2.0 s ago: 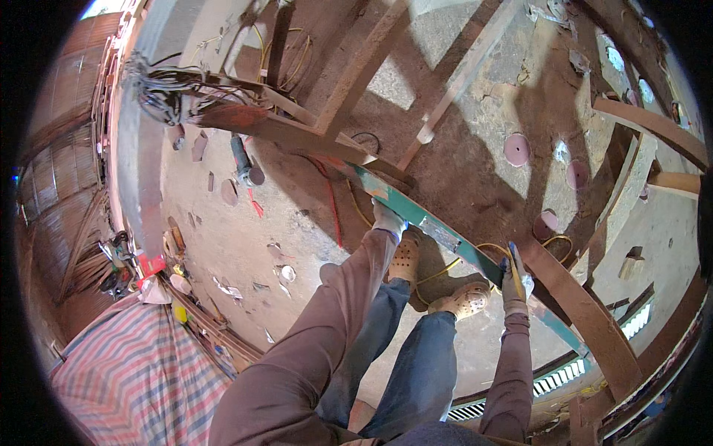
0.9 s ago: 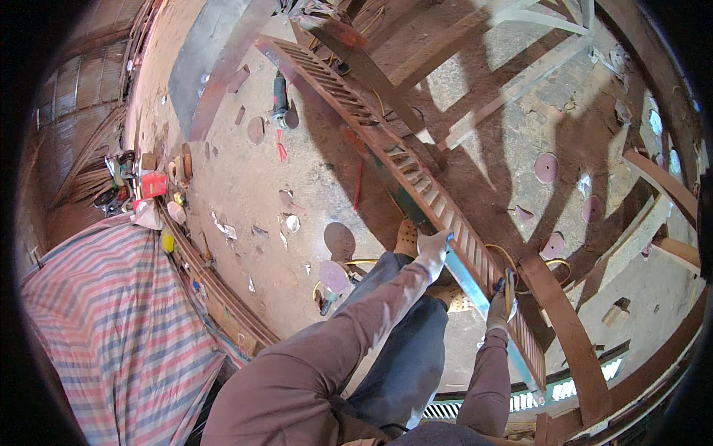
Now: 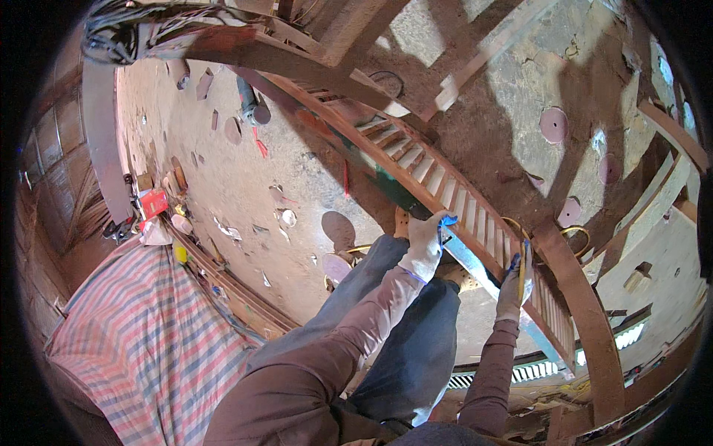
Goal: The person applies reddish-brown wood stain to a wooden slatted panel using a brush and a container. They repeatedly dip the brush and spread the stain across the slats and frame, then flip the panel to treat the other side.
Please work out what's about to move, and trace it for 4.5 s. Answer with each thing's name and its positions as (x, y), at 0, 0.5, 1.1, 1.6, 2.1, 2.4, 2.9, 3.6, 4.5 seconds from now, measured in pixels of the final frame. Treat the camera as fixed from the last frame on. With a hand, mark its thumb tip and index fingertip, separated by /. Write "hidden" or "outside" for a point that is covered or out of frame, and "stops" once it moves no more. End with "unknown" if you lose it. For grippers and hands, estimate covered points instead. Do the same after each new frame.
louvered wooden shutter with green edge: (429, 178) (442, 181) (442, 161) (457, 165) (459, 170) (474, 195) (468, 202) stops
yellow-handled putty knife: (522, 271) (547, 264) (542, 288) (534, 330) (542, 429) outside (546, 443) outside outside
left hand: (451, 212)/(447, 214) (466, 192)/(461, 197) (478, 179)/(448, 173) (481, 186)/(435, 170) (468, 191)/(423, 188) (448, 248)/(420, 225) (432, 226)/(425, 215) (442, 251)/(418, 239) (393, 297)/(392, 281)
right hand: (516, 256)/(524, 248) (542, 252)/(551, 241) (532, 285)/(541, 275) (531, 329)/(535, 316) (542, 438)/(541, 398) outside outside/(556, 420) outside/(552, 426) outside

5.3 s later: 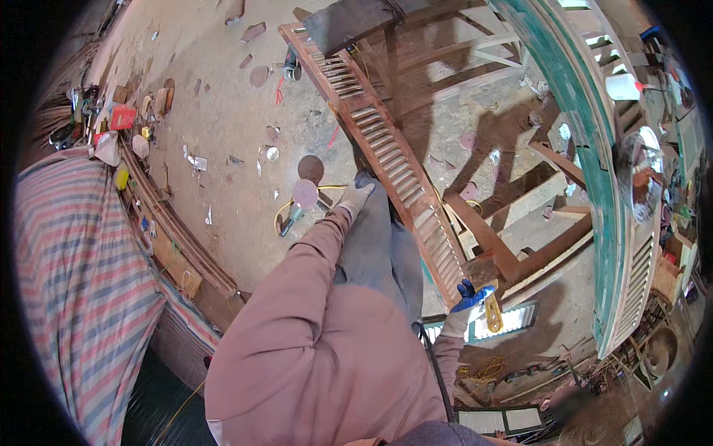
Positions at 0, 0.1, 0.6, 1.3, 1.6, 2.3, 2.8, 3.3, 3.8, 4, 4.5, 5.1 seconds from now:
louvered wooden shutter with green edge: (392, 162) (401, 157) (396, 162) (407, 161) (419, 160) (438, 159) (451, 151) (459, 146) (462, 122) (458, 112) (444, 27) (444, 27)
yellow-handled putty knife: (488, 294) (475, 292) (431, 285) (419, 281) (419, 280) (435, 289) (442, 283) (449, 283) (445, 287) (440, 286) (450, 268) (518, 254)
left hand: (369, 184)/(357, 181) (378, 181)/(365, 179) (368, 141)/(366, 149) (376, 127)/(373, 133) (391, 127)/(383, 133) (395, 137)/(393, 140) (392, 145)/(392, 141) (403, 129)/(399, 130) (408, 130)/(404, 132) (408, 134)/(394, 131) (401, 147)/(397, 149) (374, 78)/(374, 81)
right hand: (490, 290)/(483, 279) (475, 286)/(467, 277) (434, 285)/(421, 280) (425, 286)/(412, 277) (424, 284)/(411, 277) (442, 287)/(435, 278) (460, 268)/(457, 261) (449, 256)/(447, 258) (456, 278)/(451, 274) (447, 275)/(443, 276) (459, 265)/(449, 257) (521, 238)/(522, 241)

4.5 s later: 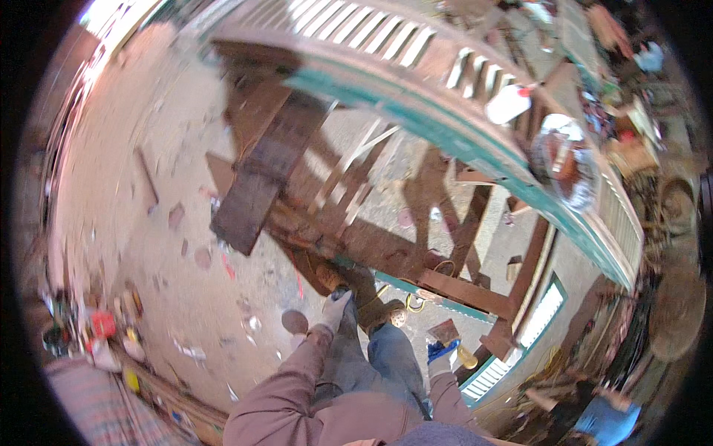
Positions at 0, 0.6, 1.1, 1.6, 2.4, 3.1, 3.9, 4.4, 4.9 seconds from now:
yellow-handled putty knife: (455, 345) (495, 327) (583, 263) (605, 242) (587, 262) (595, 247) (578, 188) (563, 183) (607, 230)
white glue bottle with red tip: (508, 105) (508, 105) (508, 105) (493, 102) (220, 230) (229, 226) (229, 226) (229, 226) hidden
metal bowl of reddish-brown paste with stirring stick: (564, 163) (564, 163) (564, 163) (564, 163) (564, 163) (564, 163) (547, 158) (537, 143) (518, 138)
left hand: (346, 294)/(344, 295) (282, 261)/(285, 260) (352, 215)/(346, 201) (507, 118)/(486, 97) (246, 215)/(222, 222) (478, 184)/(470, 179) (520, 153)/(522, 146) (519, 115)/(522, 118) (487, 104)/(491, 110)
right hand: (459, 337)/(448, 337) (489, 316)/(492, 314) (582, 243)/(581, 236) (609, 233)/(604, 223) (595, 252)/(584, 235) (590, 235)/(591, 226) (573, 183)/(566, 167) (562, 179)/(559, 174) (602, 217)/(603, 210)

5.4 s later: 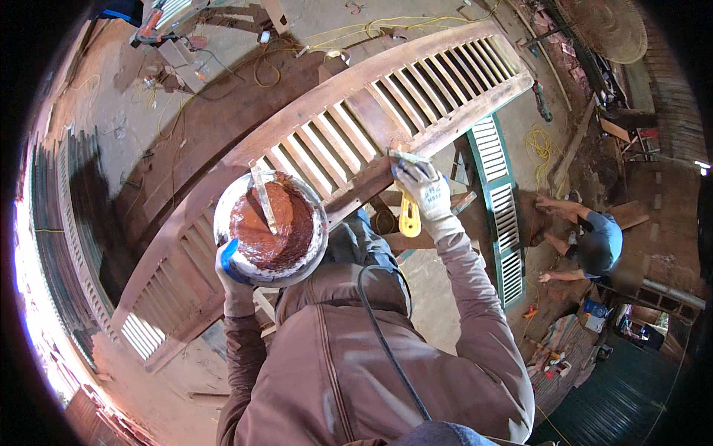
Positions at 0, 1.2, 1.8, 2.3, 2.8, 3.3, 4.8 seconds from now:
yellow-handled putty knife: (409, 192) (431, 209) (390, 229) (393, 237) (391, 224) (386, 230) (344, 260)
metal bowl of reddish-brown paste with stirring stick: (271, 227) (216, 234) (223, 226) (227, 222) (226, 220) (225, 220) (224, 214)
left hand: (225, 248)/(234, 237) (190, 268)/(191, 256) (195, 258)/(198, 248) (201, 257)/(204, 246) (200, 256)/(203, 245) (201, 255)/(203, 246) (202, 252)/(205, 240)
right hand: (405, 184)/(398, 168) (419, 197)/(409, 180) (382, 226)/(369, 215) (382, 224)/(368, 210) (378, 216)/(367, 200) (381, 224)/(369, 210) (338, 250)/(329, 234)

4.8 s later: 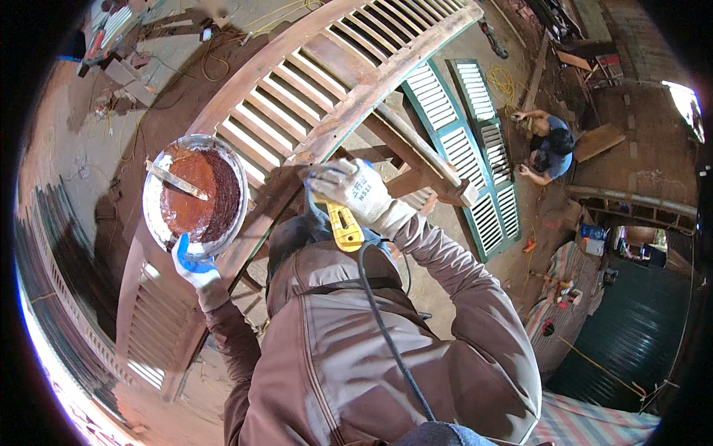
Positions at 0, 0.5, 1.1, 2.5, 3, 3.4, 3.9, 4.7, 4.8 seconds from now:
yellow-handled putty knife: (332, 205) (301, 208) (284, 203) (336, 195) (342, 208) (339, 217) (328, 200) (369, 188) (377, 177)
left hand: (182, 245)/(183, 232) (200, 246)/(204, 234) (198, 242)/(197, 229) (186, 245)/(190, 232) (186, 247)/(190, 233) (185, 247)/(189, 233) (189, 245)/(186, 234) (205, 249)/(184, 241) (200, 249)/(186, 240)
right hand: (323, 197)/(310, 181) (289, 198)/(271, 186) (274, 189)/(267, 181) (327, 193)/(314, 177) (332, 195)/(319, 181) (323, 207)/(308, 192) (319, 196)/(301, 185) (358, 183)/(347, 171) (361, 171)/(350, 155)

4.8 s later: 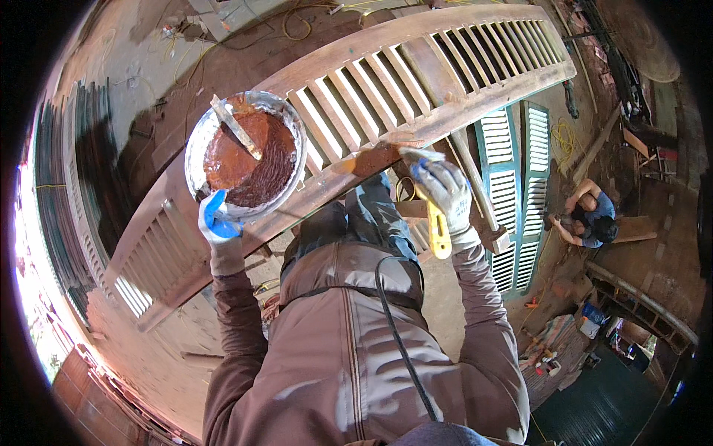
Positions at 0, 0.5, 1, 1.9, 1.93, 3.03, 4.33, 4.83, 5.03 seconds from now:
yellow-handled putty knife: (432, 201) (437, 173) (379, 237) (410, 198) (408, 195) (357, 236) (503, 159) (499, 143) (511, 152)
metal bowl of reddish-brown paste with stirring stick: (245, 155) (247, 154) (194, 196) (184, 223) (183, 224) (174, 244) (235, 117) (216, 130) (213, 136)
left hand: (231, 205)/(220, 191) (231, 202)/(222, 190) (181, 241)/(180, 224) (180, 269)/(179, 260) (179, 267)/(179, 258) (180, 287)/(177, 279) (223, 159)/(214, 143) (206, 169)/(204, 156) (206, 174)/(203, 162)
right hand: (419, 189)/(415, 171) (431, 167)/(429, 144) (369, 220)/(365, 200) (398, 195)/(389, 178) (399, 188)/(389, 170) (343, 223)/(328, 208) (497, 145)/(498, 125) (500, 135)/(500, 121) (510, 138)/(512, 122)

